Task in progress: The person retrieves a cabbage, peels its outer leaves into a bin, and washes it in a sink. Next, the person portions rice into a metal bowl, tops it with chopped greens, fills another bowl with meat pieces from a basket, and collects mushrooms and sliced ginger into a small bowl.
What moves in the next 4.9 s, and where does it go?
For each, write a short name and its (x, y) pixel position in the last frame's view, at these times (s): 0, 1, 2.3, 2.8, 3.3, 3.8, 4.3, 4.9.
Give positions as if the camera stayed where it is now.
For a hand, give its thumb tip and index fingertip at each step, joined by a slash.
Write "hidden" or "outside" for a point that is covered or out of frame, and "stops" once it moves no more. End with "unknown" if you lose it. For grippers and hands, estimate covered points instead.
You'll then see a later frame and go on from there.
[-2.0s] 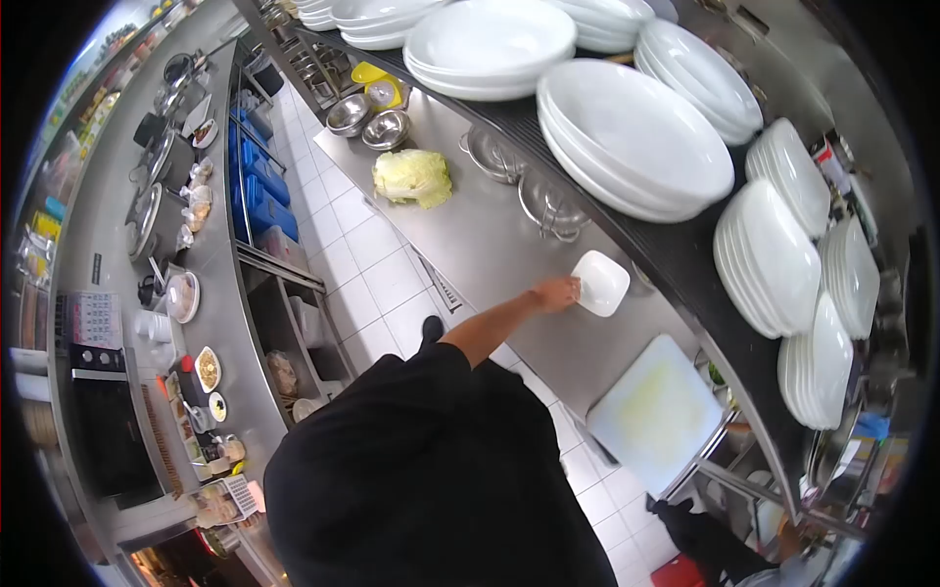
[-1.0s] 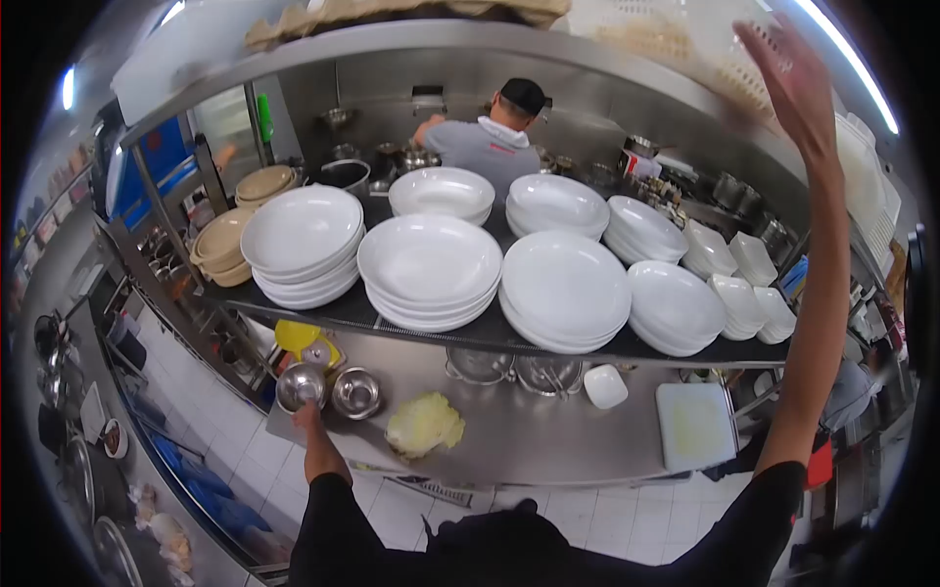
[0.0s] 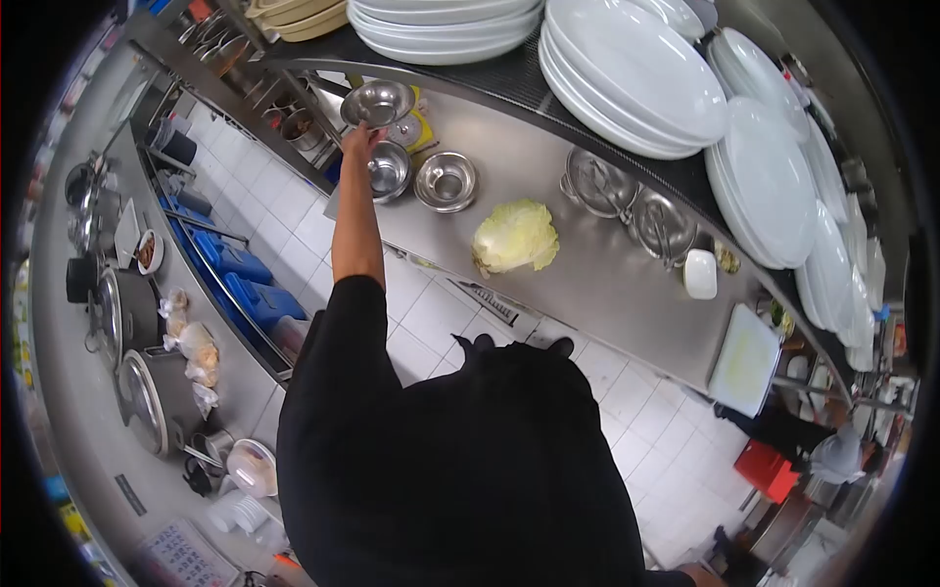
steel bowl: (378, 104) (400, 107) (400, 107) (383, 117) (587, 241) (555, 208) (566, 232) (530, 205)
white plastic basket of meat pieces: hidden (681, 417) (620, 294) stops
handful of meat pieces: hidden hidden hidden hidden (617, 252) (550, 225) (557, 243) (527, 217)
left hand: (366, 122)/(373, 124) (630, 312)/(642, 332) (411, 163)/(417, 166) (373, 131)/(375, 132) (548, 253)/(555, 237) (519, 237)/(524, 223) (529, 249)/(534, 230) (501, 233)/(503, 212)
right hand: (756, 477)/(739, 482) (700, 506)/(695, 503) (591, 279)/(602, 250) (583, 278)/(605, 261) (608, 257)/(629, 241) (587, 324)/(622, 309) (634, 317)/(646, 310) (610, 300)/(626, 297)

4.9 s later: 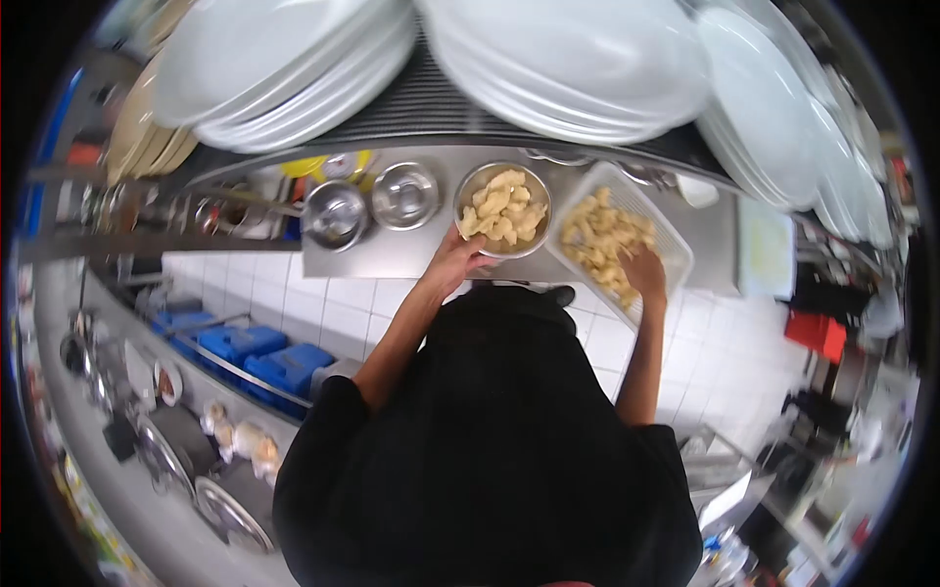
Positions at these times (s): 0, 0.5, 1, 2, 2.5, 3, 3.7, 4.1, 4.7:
steel bowl: (502, 210) (308, 168) (296, 167) (499, 198) (442, 160) (454, 125) (468, 90) stops
white plastic basket of meat pieces: (617, 242) (617, 242) (617, 242) (617, 242) (617, 242) (617, 242) (669, 332) (752, 457) hidden
handful of meat pieces: (502, 208) (309, 165) (296, 167) (496, 198) (442, 159) hidden hidden (467, 86) (467, 86)
left hand: (483, 238)/(476, 212) (310, 175)/(302, 162) (294, 176)/(301, 170) (467, 216)/(469, 210) (434, 162)/(435, 156) (454, 100)/(457, 97) (615, 318)/(616, 312) (733, 423)/(725, 404) (533, 321)/(538, 312)
right hand: (618, 252)/(632, 241) (598, 275)/(613, 258) (618, 264)/(631, 259) (562, 204)/(558, 187) (638, 274)/(651, 259) (650, 328)/(667, 327) (670, 395)/(679, 380) (736, 492)/(738, 485) unknown

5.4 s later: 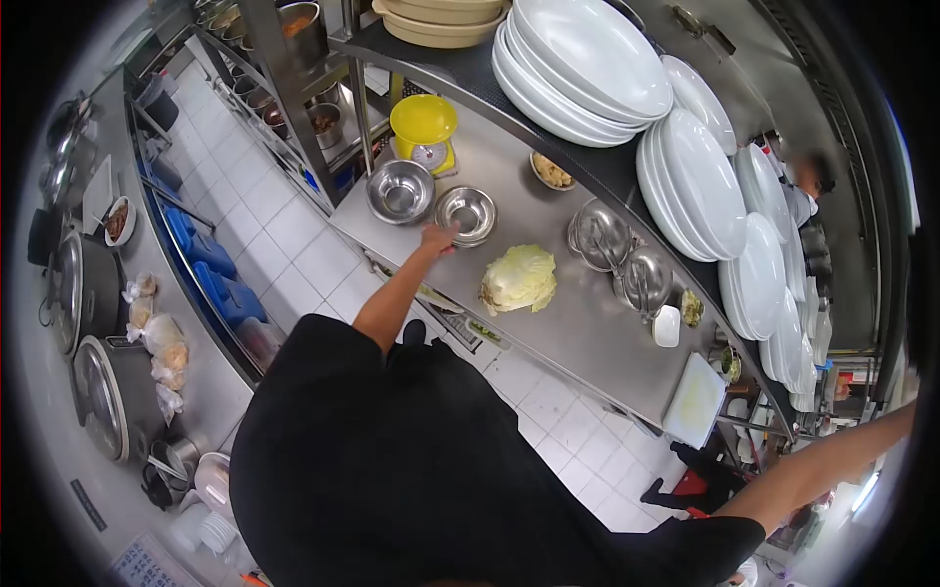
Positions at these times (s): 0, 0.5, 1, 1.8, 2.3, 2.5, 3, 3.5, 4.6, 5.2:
steel bowl: (464, 216) (456, 218) (349, 248) (195, 247) (173, 144) (186, 100) (194, 47) (177, 61) (196, 113) (200, 104)
dark mushrooms: hidden hidden hidden hidden hidden hidden (188, 10) (169, 63) (191, 117) (196, 108)
left hand: (457, 226)/(445, 239) (442, 226)/(448, 232) (345, 271)/(330, 258) (177, 267)/(188, 256) (143, 149)/(159, 151) (159, 98)/(175, 100) (189, 24)/(199, 39) (185, 35)/(196, 50) (182, 118)/(192, 112) (186, 110)/(195, 106)

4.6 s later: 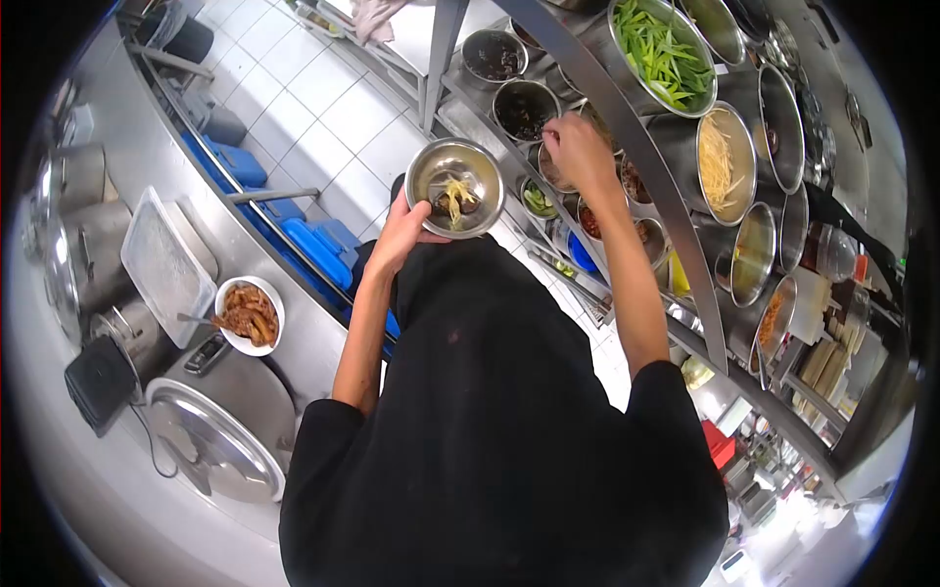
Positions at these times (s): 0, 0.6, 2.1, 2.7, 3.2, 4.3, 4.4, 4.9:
steel bowl: (454, 188) (449, 159) (450, 140) (461, 153) (460, 159) (557, 320) (581, 349) (636, 451)
dark mushrooms: (452, 204) (450, 176) (448, 151) (460, 164) (459, 174) (552, 322) (573, 351) (636, 449)
pinch of sliced ginger: (457, 198) (449, 170) (454, 150) (464, 162) (466, 169) (550, 322) (575, 349) (635, 451)
metal spoon: hidden hidden (530, 110) (525, 127) (485, 172) hidden hidden hidden
left hand: (428, 205)/(431, 175) (427, 179)/(426, 153) (431, 161)/(429, 141) (443, 176)/(443, 157) (440, 184)/(435, 164) (542, 308)/(536, 303) (574, 336)/(566, 327) (643, 442)/(640, 435)
right hand: (551, 135)/(551, 131) (514, 59)/(525, 65) (559, 120)/(563, 129) (549, 131)/(552, 148) (520, 185)/(523, 185) (581, 334)/(578, 327) (601, 362)/(598, 353) (634, 469)/(625, 461)

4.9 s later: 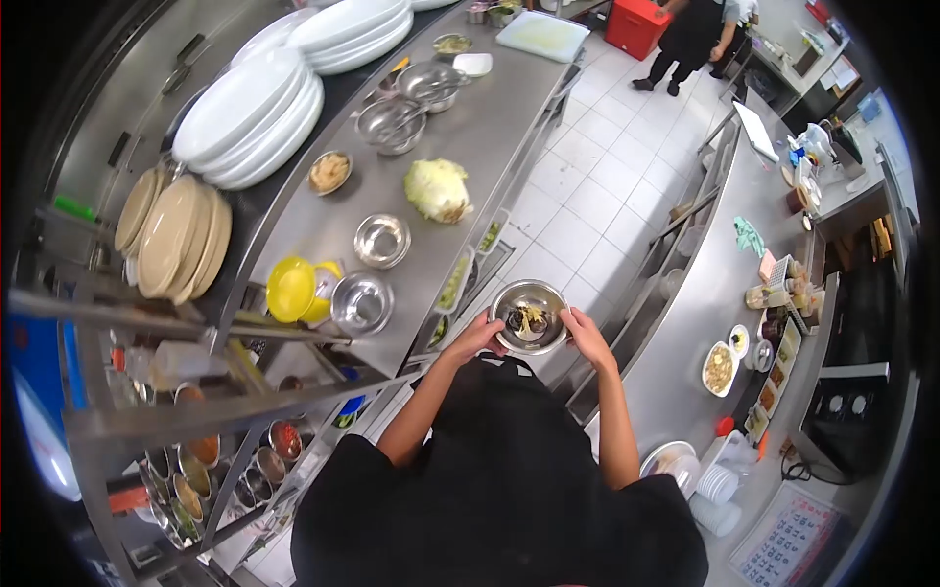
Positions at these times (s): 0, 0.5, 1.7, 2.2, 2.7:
steel bowl: (530, 317) (503, 150) (516, 94) stops
dark mushrooms: (526, 320) (505, 158) (517, 96) stops
pinch of sliced ginger: (529, 320) (506, 157) (516, 95) stops
left hand: (503, 323)/(507, 313) (499, 166)/(509, 170) (535, 105)/(533, 113) (523, 103)/(525, 105) (528, 102)/(521, 104)
right hand: (565, 311)/(557, 321) (591, 173)/(588, 179) outside outside outside

